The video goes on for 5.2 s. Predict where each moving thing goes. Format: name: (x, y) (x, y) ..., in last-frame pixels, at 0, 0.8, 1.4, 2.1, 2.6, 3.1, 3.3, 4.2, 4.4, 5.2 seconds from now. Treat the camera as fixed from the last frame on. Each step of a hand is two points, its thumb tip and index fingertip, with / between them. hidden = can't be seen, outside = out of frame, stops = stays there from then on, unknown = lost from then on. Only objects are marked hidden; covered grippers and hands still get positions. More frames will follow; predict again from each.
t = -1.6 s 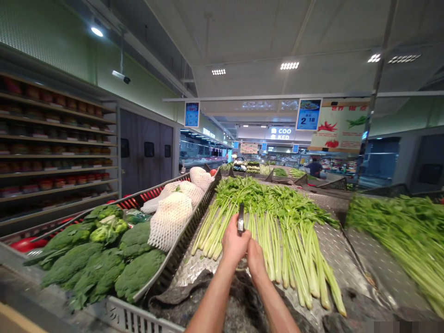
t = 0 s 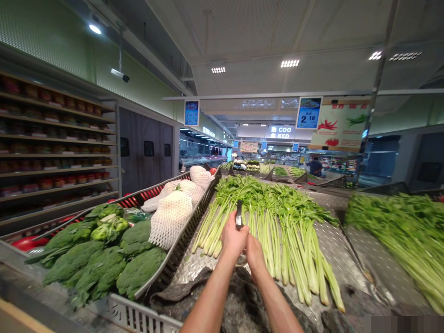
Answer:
clear spray bottle with black nozzle: (240, 238) (260, 242) (272, 245) (287, 253) (311, 275) (325, 290) (322, 289) (279, 260) (275, 257) (289, 254)
left hand: (243, 227)/(239, 214) (262, 231)/(258, 219) (275, 233)/(271, 219) (290, 242)/(285, 227) (315, 266)/(309, 244) (328, 278)/(321, 255) (326, 276)/(318, 253) (284, 245)/(278, 231) (281, 242)/(276, 229) (294, 267)/(283, 248)
right hand: (248, 232)/(237, 237) (266, 236)/(257, 242) (279, 236)/(268, 239) (294, 246)/(282, 244) (319, 270)/(305, 267) (334, 284)/(316, 281) (332, 282)/(314, 280) (287, 251)/(275, 251) (284, 249)/(271, 249) (300, 248)/(289, 249)

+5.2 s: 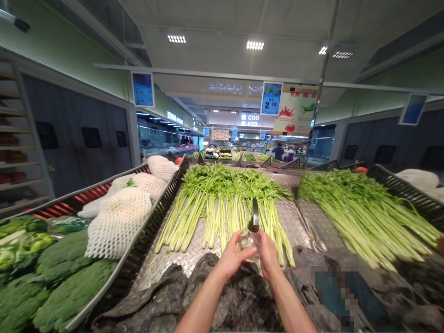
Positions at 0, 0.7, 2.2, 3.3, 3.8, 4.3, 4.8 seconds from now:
clear spray bottle with black nozzle: (251, 236) (265, 239) (247, 239) (223, 235) (211, 236) (200, 245) (193, 248)
left hand: (255, 247)/(246, 231) (272, 260)/(258, 236) (250, 262)/(237, 236) (226, 256)/(212, 232) (214, 257)/(201, 234) (203, 264)/(192, 239) (196, 268)/(184, 244)
right hand: (261, 228)/(252, 230) (259, 227)/(264, 217) (245, 220)/(246, 216) (219, 215)/(221, 211) (207, 216)/(208, 213) (195, 221)/(196, 218) (185, 226)/(186, 221)

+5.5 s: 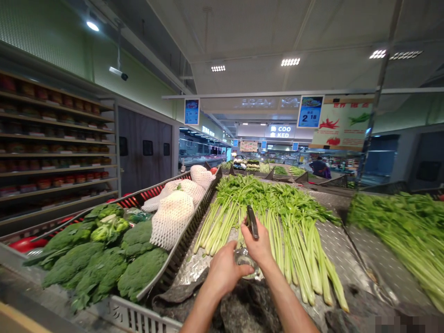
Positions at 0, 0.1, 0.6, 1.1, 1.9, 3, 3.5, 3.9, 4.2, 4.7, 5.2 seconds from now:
clear spray bottle with black nozzle: (248, 249) (249, 249) (261, 248) (274, 251) (295, 256) (317, 265) (323, 268) (322, 266) (311, 261) (289, 254) (276, 248)
left hand: (251, 270)/(236, 242) (254, 270)/(238, 242) (267, 270)/(251, 241) (279, 274)/(262, 243) (302, 282)/(281, 246) (327, 292)/(302, 254) (332, 292)/(306, 255) (330, 290)/(305, 254) (318, 284)/(294, 250) (296, 276)/(277, 246) (280, 265)/(265, 238)
right hand: (244, 225)/(243, 221) (246, 225)/(245, 222) (258, 224)/(258, 222) (270, 226)/(271, 224) (292, 230)/(293, 228) (315, 237)/(315, 236) (317, 236)/(320, 237) (317, 235)/(318, 236) (305, 232)/(307, 233) (286, 228)/(287, 231) (273, 222)/(276, 223)

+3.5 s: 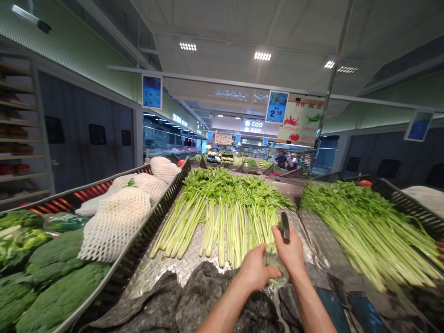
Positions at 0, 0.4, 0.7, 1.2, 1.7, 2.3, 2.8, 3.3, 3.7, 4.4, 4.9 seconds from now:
clear spray bottle with black nozzle: (277, 255) (277, 255) (268, 251) (249, 247) (237, 243) (227, 241) (214, 245) (196, 246) (187, 247) (216, 244) (240, 244)
left hand: (283, 277)/(265, 245) (282, 276)/(264, 244) (272, 273)/(255, 242) (253, 269)/(239, 241) (239, 260)/(228, 233) (227, 257)/(218, 233) (215, 262)/(207, 237) (198, 266)/(190, 240) (191, 266)/(184, 240) (219, 262)/(211, 235) (243, 263)/(235, 235)
right hand: (274, 227)/(277, 226) (274, 226)/(276, 226) (264, 224)/(266, 224) (247, 222)/(249, 224) (235, 217)/(238, 217) (225, 216)/(227, 216) (214, 218)/(216, 219) (193, 220)/(196, 222) (183, 223)/(187, 221) (213, 219)/(216, 218) (238, 220)/(243, 216)

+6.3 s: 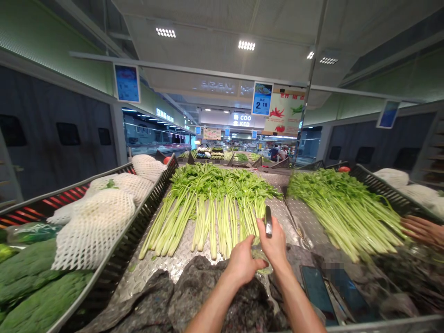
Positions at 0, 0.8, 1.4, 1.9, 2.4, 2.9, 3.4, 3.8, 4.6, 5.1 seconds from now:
clear spray bottle with black nozzle: (263, 245) (265, 246) (269, 250) (262, 245) (248, 245) (239, 239) (227, 241) (220, 240) (200, 243) (187, 246)
left hand: (267, 264)/(254, 236) (268, 265)/(255, 235) (270, 268)/(257, 236) (266, 268)/(251, 234) (252, 266)/(238, 236) (243, 259)/(231, 231) (229, 261)/(219, 233) (222, 260)/(211, 230) (204, 264)/(195, 235) (192, 267)/(183, 238)
right hand: (259, 220)/(263, 219) (262, 220)/(266, 219) (266, 220)/(269, 221) (258, 218)/(263, 218) (243, 223)/(248, 217) (235, 217)/(239, 214) (222, 217)/(226, 216) (216, 215)/(220, 213) (195, 218)/(199, 217) (182, 220)/(185, 219)

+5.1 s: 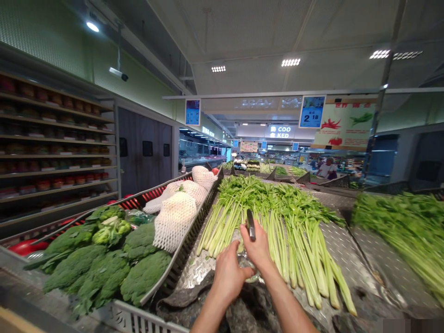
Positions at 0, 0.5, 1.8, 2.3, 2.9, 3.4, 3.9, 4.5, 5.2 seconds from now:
clear spray bottle with black nozzle: (247, 251) (238, 246) (238, 237) (236, 239) (238, 245) (230, 250) (235, 248) (244, 250) (266, 262)
left hand: (252, 272)/(241, 243) (243, 265)/(234, 240) (245, 250)/(241, 228) (246, 238)/(236, 218) (244, 231)/(239, 224) (238, 239)/(234, 227) (241, 237)/(239, 232) (250, 237)/(247, 230) (270, 250)/(267, 235)
right hand: (244, 226)/(244, 226) (233, 222)/(234, 221) (234, 219)/(241, 211) (230, 229)/(236, 214) (243, 232)/(234, 234) (238, 239)/(229, 237) (243, 237)/(234, 235) (253, 238)/(243, 238) (275, 249)/(264, 248)

